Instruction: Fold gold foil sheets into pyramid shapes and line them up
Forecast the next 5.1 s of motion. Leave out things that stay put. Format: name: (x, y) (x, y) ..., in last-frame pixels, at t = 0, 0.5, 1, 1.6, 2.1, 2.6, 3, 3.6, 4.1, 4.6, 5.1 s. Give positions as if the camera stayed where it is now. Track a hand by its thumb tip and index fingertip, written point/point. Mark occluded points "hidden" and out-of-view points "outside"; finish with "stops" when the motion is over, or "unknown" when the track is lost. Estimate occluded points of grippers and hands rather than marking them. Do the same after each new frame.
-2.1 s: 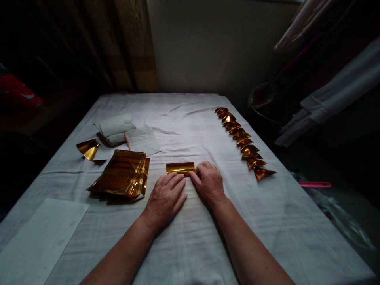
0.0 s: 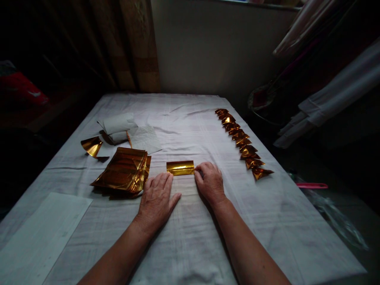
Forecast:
left hand: (178, 191)/(174, 177) (187, 191)/(186, 175) (178, 189)/(176, 176) (178, 189)/(176, 176) (178, 189)/(177, 175) (181, 189)/(184, 174) (183, 190)/(183, 172) (170, 173)/(167, 171) (170, 181)/(174, 180) (166, 184)/(170, 183) (170, 185)/(168, 187)
right hand: (197, 171)/(195, 171) (197, 171)/(195, 171) (197, 171)/(195, 170) (195, 171)/(193, 167) (197, 172)/(194, 172) (195, 166)/(197, 163) (187, 171)/(190, 167) (178, 182)/(171, 176) (189, 177)/(184, 174) (186, 185)/(183, 186) (189, 182)/(189, 185)

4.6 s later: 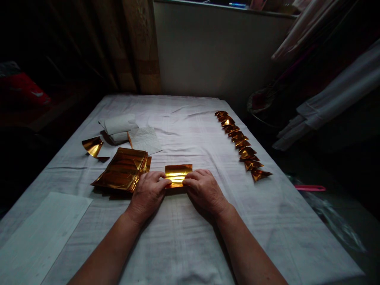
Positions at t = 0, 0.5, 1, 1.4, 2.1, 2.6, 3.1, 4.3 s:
left hand: (166, 185)/(170, 184) (170, 186)/(168, 188) (170, 182)/(164, 187) (170, 182)/(165, 187) (179, 182)/(173, 173) (178, 181)/(173, 174) (170, 182)/(172, 175) (164, 181)/(168, 172)
right hand: (186, 186)/(183, 187) (189, 184)/(189, 186) (188, 179)/(192, 183) (188, 178)/(193, 182) (189, 177)/(191, 175) (185, 180)/(190, 174) (196, 179)/(194, 174) (196, 179)/(195, 168)

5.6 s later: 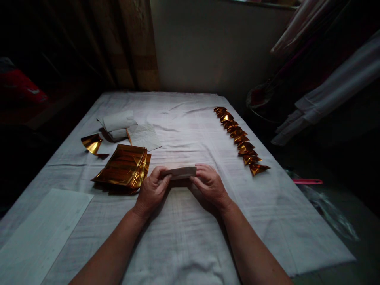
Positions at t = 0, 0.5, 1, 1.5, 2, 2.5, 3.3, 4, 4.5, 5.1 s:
left hand: (169, 175)/(168, 174) (168, 174)/(164, 159) (178, 186)/(182, 182) (182, 194)/(181, 180) (180, 193)/(180, 179) (178, 187)/(180, 182) (176, 181)/(175, 183) (172, 178)/(172, 177) (170, 182)/(171, 185) (172, 179)/(170, 182)
right hand: (191, 177)/(188, 177) (193, 173)/(194, 177) (194, 172)/(195, 175) (206, 179)/(198, 173) (198, 184)/(190, 173) (193, 183)/(190, 176) (190, 177)/(188, 176) (191, 173)/(191, 176) (192, 180)/(189, 179) (190, 176)/(192, 181)

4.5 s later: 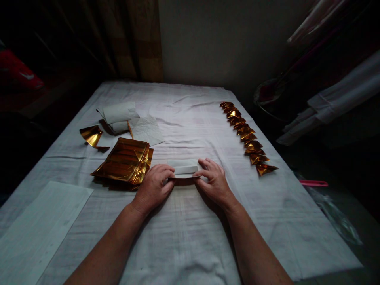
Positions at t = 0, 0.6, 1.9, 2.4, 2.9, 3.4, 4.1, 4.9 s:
left hand: (173, 179)/(174, 182) (175, 175)/(173, 179) (174, 173)/(173, 178) (175, 174)/(178, 168) (190, 192)/(191, 177) stops
right hand: (196, 177)/(192, 176) (194, 173)/(195, 179) (195, 172)/(196, 176) (194, 172)/(195, 176) (194, 172)/(195, 175) (195, 172)/(196, 175) (198, 172)/(195, 169) (198, 175)/(194, 174)

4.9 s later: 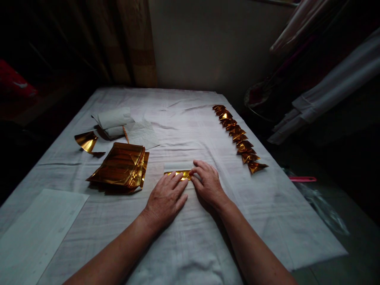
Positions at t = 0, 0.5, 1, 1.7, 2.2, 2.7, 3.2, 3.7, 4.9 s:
left hand: (186, 194)/(188, 181) (173, 196)/(176, 182) (166, 197)/(170, 182) (165, 195)/(170, 182) (175, 194)/(176, 182) (174, 184)/(174, 180) (174, 180)/(170, 181) (172, 180)/(172, 179) (170, 174)/(167, 178)
right hand: (193, 176)/(190, 175) (193, 176)/(189, 175) (194, 176)/(189, 175) (188, 194)/(184, 176) (189, 182)/(182, 176) (181, 183)/(176, 178) (176, 179)/(176, 179) (174, 177)/(174, 181) (178, 173)/(179, 177)

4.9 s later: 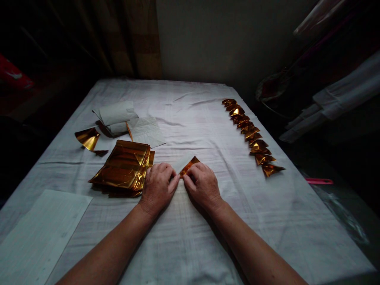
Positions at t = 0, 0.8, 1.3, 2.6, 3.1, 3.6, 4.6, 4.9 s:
left hand: (177, 175)/(174, 180) (177, 175)/(174, 178) (179, 177)/(181, 176) (180, 178)/(182, 175) (186, 177)/(182, 177) (185, 173)/(184, 178) (178, 192)/(188, 184) (179, 192)/(189, 184)
right hand: (186, 174)/(187, 179) (185, 174)/(186, 175) (189, 174)/(187, 177) (201, 172)/(194, 167) (203, 172)/(196, 164) (203, 172)/(195, 166) (195, 183)/(192, 179) (195, 179)/(193, 179)

